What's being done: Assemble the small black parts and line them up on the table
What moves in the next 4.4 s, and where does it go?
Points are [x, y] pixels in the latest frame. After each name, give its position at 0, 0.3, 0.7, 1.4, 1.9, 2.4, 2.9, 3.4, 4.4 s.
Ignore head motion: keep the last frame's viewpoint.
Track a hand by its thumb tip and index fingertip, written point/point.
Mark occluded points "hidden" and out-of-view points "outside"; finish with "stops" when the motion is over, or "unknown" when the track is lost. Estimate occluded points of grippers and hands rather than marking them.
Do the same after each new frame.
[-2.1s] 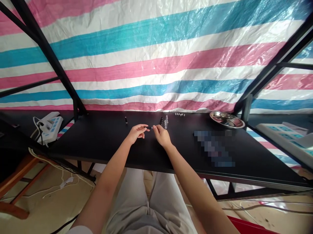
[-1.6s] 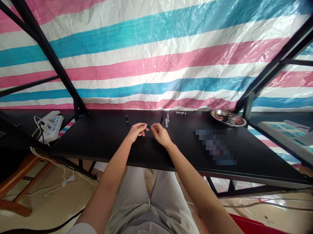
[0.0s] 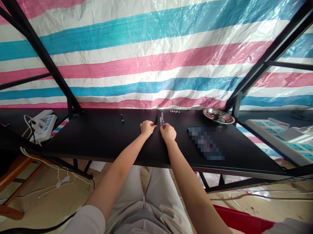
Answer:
black pen part with refill: [122, 117] [122, 117] [121, 117] [135, 124] [142, 127] [140, 128] [136, 127] [135, 126] [142, 121]
clear pen barrel: [123, 120] [123, 120] [128, 122] [138, 125] [144, 128] [143, 128] [141, 129] [140, 129] [150, 126]
left hand: [157, 126]/[155, 125] [157, 127]/[154, 126] [129, 120]/[117, 116] [136, 121]/[138, 120] [141, 127]/[142, 126] [139, 124]/[139, 131] [137, 123]/[132, 131] [137, 122]/[134, 129] [145, 123]/[144, 122]
right hand: [161, 127]/[162, 127] [161, 127]/[161, 128] [161, 125]/[164, 124] [150, 127]/[150, 128] [145, 126]/[146, 132] [144, 127]/[147, 134] [143, 129]/[143, 133] [141, 131]/[140, 130] [151, 131]/[151, 132]

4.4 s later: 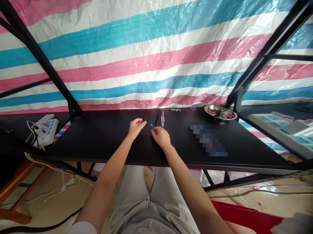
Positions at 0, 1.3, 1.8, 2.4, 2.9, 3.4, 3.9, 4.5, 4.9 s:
black pen part with refill: [143, 122] [156, 126] [153, 127] [133, 120] [135, 122] [136, 122] [137, 126] stops
clear pen barrel: [152, 126] [163, 128] [163, 128] [139, 121] [140, 122] [141, 122] [142, 124] stops
left hand: [146, 123]/[145, 122] [155, 128]/[156, 123] [151, 127]/[151, 128] [131, 121]/[132, 120] [134, 122]/[135, 122] [135, 123]/[137, 122] [139, 125]/[141, 118] [139, 126]/[140, 125] [139, 125]/[139, 125]
right hand: [153, 131]/[152, 131] [162, 129]/[164, 128] [163, 129]/[164, 129] [141, 123]/[142, 123] [143, 125]/[143, 125] stops

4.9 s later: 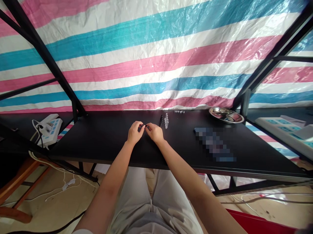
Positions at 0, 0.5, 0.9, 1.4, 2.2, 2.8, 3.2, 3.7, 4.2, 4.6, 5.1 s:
black pen part with refill: hidden hidden hidden hidden [161, 123] [146, 125] [147, 127] [146, 128] [148, 130] [148, 130] [151, 129]
clear pen barrel: hidden hidden hidden hidden [168, 126] [167, 127] [156, 126] [155, 128] [153, 129] [153, 131] [153, 132]
black pen part with refill: [141, 127] [141, 126] [133, 120] [125, 118] stops
clear pen barrel: [145, 126] [144, 124] [134, 117] [131, 118] [126, 121] stops
left hand: [143, 126]/[143, 126] [145, 126]/[143, 124] [137, 120]/[136, 122] [127, 121]/[126, 121] [158, 127]/[162, 124] [144, 126]/[145, 125] [147, 127]/[147, 126] [147, 127]/[148, 126] [150, 130]/[153, 129] [150, 129]/[152, 129] [153, 128]/[152, 130]
right hand: [146, 127]/[146, 126] [145, 127]/[144, 127] [146, 128]/[144, 125] [145, 129]/[143, 128] [174, 127]/[172, 125] [167, 128]/[168, 128] [158, 129]/[159, 130] [156, 130]/[157, 131] [156, 131]/[156, 132] [154, 132]/[154, 132] [152, 133]/[154, 134]

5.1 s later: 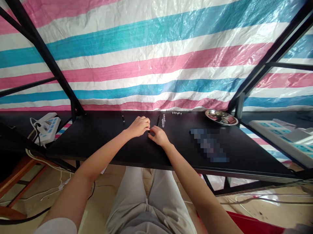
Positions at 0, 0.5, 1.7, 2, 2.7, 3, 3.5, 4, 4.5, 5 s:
black pen part with refill: [148, 129] [131, 116] [126, 117] stops
clear pen barrel: [149, 132] [131, 119] [127, 120] stops
black pen part with refill: hidden hidden hidden hidden [158, 124] [149, 124] [145, 124] [146, 125] [150, 127] [149, 128]
clear pen barrel: hidden hidden hidden hidden [164, 125] [164, 125] [157, 124] [156, 126] [156, 128] [155, 129]
left hand: [149, 129]/[149, 130] [131, 114]/[131, 115] [126, 115]/[126, 116] [134, 112]/[137, 112] [155, 124]/[159, 123] [150, 125]/[151, 124] [146, 124]/[147, 123] [147, 125]/[148, 123] [151, 129]/[155, 122] [151, 129]/[152, 127]
right hand: [149, 134]/[150, 134] [149, 133]/[149, 134] [150, 131]/[150, 132] [167, 123]/[166, 123] [164, 127]/[165, 127] [163, 126]/[164, 127] [159, 127]/[159, 129] [157, 129]/[158, 130] [157, 130]/[158, 131] [157, 129]/[156, 129]

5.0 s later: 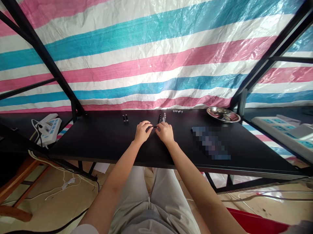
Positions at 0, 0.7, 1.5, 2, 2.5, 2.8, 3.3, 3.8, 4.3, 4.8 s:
black pen part with refill: [150, 127] [149, 124] [130, 116] stops
clear pen barrel: [156, 127] [152, 126] [130, 120] stops
black pen part with refill: hidden hidden hidden hidden hidden [159, 120] [157, 121] [144, 125] [139, 124] [140, 124]
clear pen barrel: hidden hidden hidden hidden hidden hidden [164, 120] [164, 119] [159, 120] [154, 122]
left hand: [152, 127]/[152, 126] [149, 123]/[149, 125] [129, 114]/[129, 115] [129, 114]/[129, 115] [133, 112]/[134, 112] [154, 124]/[161, 116] [156, 122]/[157, 123] [145, 125]/[145, 124] [141, 123]/[141, 123] [143, 124]/[143, 123]
right hand: [157, 128]/[156, 128] [154, 128]/[153, 127] [153, 129]/[151, 128] [152, 129]/[151, 129] [156, 128]/[155, 127] [163, 128]/[163, 125] [161, 128]/[162, 124] [159, 126]/[161, 123] [157, 128]/[157, 124] [158, 123]/[157, 123]

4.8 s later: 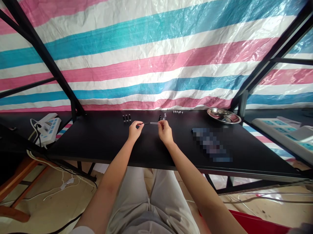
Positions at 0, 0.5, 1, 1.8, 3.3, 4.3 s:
black pen part with refill: [140, 125] [143, 128] [143, 115] [133, 116] stops
clear pen barrel: [154, 123] [152, 126] [146, 118] [134, 119] stops
black pen part with refill: hidden hidden hidden hidden [160, 119] [143, 124]
left hand: [143, 124]/[143, 123] [147, 127]/[148, 126] [143, 115]/[143, 116] [133, 113]/[135, 114] [158, 122]/[163, 115] [145, 124]/[145, 124]
right hand: [159, 124]/[158, 123] [156, 125]/[155, 125] [155, 127]/[155, 124] [155, 129]/[153, 126] [165, 127]/[163, 126] unknown

